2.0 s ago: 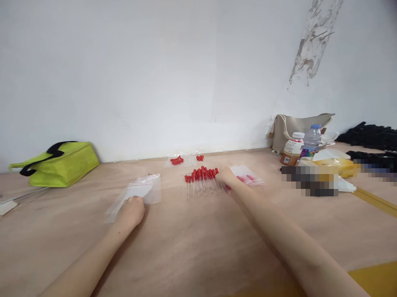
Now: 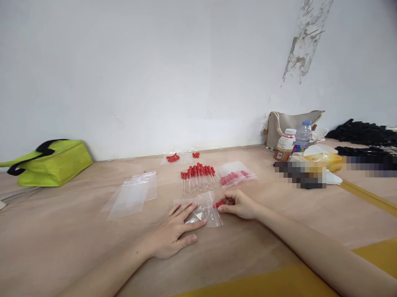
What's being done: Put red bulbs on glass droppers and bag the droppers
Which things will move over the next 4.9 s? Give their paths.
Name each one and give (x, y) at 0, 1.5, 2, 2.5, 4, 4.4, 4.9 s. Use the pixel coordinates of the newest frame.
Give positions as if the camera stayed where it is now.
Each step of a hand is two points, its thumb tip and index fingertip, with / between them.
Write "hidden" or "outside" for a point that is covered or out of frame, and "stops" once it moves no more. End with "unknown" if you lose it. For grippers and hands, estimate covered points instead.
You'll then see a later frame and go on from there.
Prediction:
glass dropper with red bulb: (212, 208) (202, 209) stops
glass dropper with red bulb: hidden hidden hidden (214, 171) (212, 203) (205, 210) (205, 210)
right hand: (219, 211)/(217, 207) (221, 192)/(220, 190) (212, 175)/(210, 174) (213, 169)/(212, 163) (219, 201)/(221, 198) (220, 195)/(217, 196) (215, 176)/(214, 175)

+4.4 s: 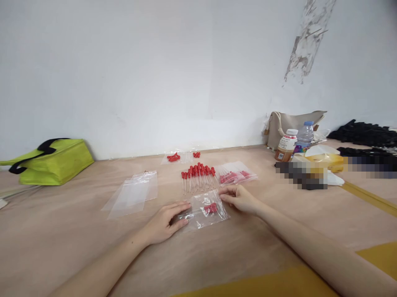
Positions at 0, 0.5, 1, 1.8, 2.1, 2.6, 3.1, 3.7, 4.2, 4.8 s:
glass dropper with red bulb: hidden hidden hidden (234, 188) (230, 194) (218, 202) (205, 210) stops
right hand: (221, 195)/(217, 196) (215, 176)/(214, 175) unknown

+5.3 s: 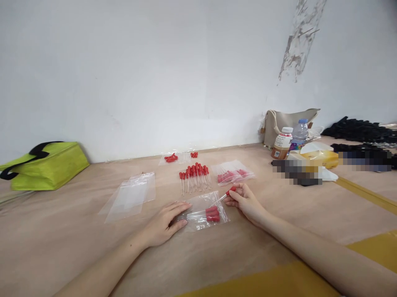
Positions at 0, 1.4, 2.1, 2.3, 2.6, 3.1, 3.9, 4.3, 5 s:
clear zip bag: (203, 211) (200, 211) (201, 211) (200, 211) (200, 211) (201, 212) (202, 213) (207, 209) (226, 173)
glass dropper with red bulb: (225, 196) (199, 203) (199, 203) (199, 203) (199, 203) hidden hidden hidden hidden
glass dropper with red bulb: hidden hidden (233, 181) (230, 184) (221, 192) (207, 204) hidden hidden hidden
left hand: (186, 221)/(192, 206) (185, 221)/(195, 210) (185, 220)/(194, 209) (185, 221)/(194, 209) (185, 220)/(194, 209) (185, 221)/(194, 207) (185, 222)/(196, 213) (185, 221)/(193, 203) (185, 222)/(192, 203)

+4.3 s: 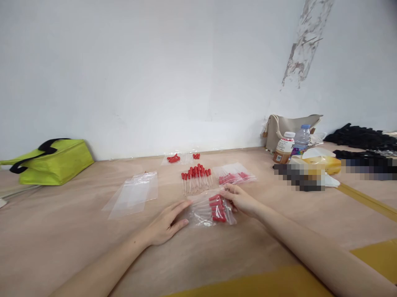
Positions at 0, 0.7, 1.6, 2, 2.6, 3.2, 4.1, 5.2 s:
clear zip bag: (210, 208) (227, 174) (231, 171) stops
clear zip bag: hidden hidden (136, 191) (137, 194) (196, 210) (201, 211) (201, 210) (204, 209)
glass dropper with red bulb: hidden hidden hidden hidden (228, 182) (229, 190) (213, 210) (210, 215)
left hand: (187, 220)/(195, 203) (187, 221)/(194, 203) (153, 193)/(146, 187) (150, 194)/(149, 199) (192, 222)/(202, 214) (190, 227)/(198, 212) (193, 226)/(202, 211) (191, 228)/(198, 215)
right hand: (219, 190)/(225, 195) (229, 173)/(232, 173) (221, 181)/(220, 180) (209, 177)/(207, 175) (227, 181)/(229, 168) (228, 186)/(236, 181) (223, 209)/(225, 203) (220, 201)/(224, 207)

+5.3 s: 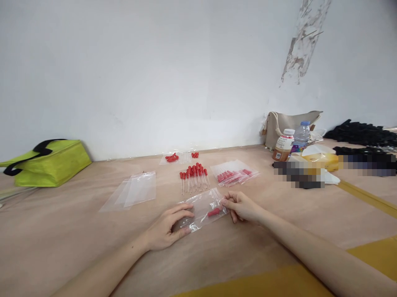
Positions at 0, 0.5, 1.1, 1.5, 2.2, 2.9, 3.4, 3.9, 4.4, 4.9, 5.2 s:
glass dropper with red bulb: hidden hidden (224, 172) (231, 186) (210, 206) (209, 212) stops
glass dropper with red bulb: hidden hidden hidden hidden hidden hidden hidden (215, 173) (235, 186) (217, 198) (207, 207)
left hand: (188, 230)/(195, 218) (190, 231)/(196, 218) (189, 229)/(198, 218) (188, 225)/(198, 217) (188, 226)/(197, 207) (189, 224)/(200, 215) (188, 224)/(200, 215) (188, 224)/(200, 216) (189, 223)/(200, 215) (189, 223)/(198, 206) (189, 223)/(199, 206)
right hand: (219, 200)/(223, 207) (214, 176)/(213, 175) (224, 170)/(226, 159) (228, 183)/(236, 175) (217, 205)/(215, 203) (211, 177)/(212, 175) (203, 176)/(205, 176) (213, 172)/(213, 168) (232, 183)/(240, 173) (224, 192)/(227, 191) (219, 202)/(220, 199)

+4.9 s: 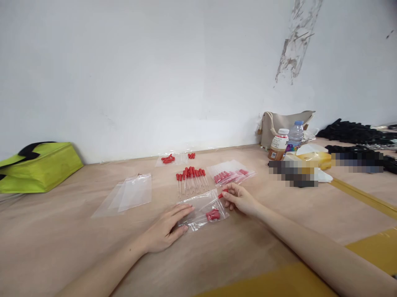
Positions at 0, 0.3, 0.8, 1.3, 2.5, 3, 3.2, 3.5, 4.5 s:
glass dropper with red bulb: (215, 200) (205, 210) (205, 210) (205, 210) hidden hidden hidden hidden hidden
glass dropper with red bulb: hidden hidden hidden (211, 173) (206, 203) (204, 206) (204, 206) (204, 206) hidden
left hand: (186, 227)/(195, 209) (186, 227)/(196, 208) (186, 227)/(197, 217) (185, 227)/(197, 213) (187, 227)/(197, 209) (186, 227)/(197, 211) (186, 229)/(196, 212) (186, 228)/(196, 212) (186, 227)/(194, 205)
right hand: (221, 194)/(224, 192) (217, 204)/(218, 201) (210, 177)/(210, 175) (213, 169)/(214, 159) (215, 199)/(211, 203) (206, 176)/(205, 172) unknown

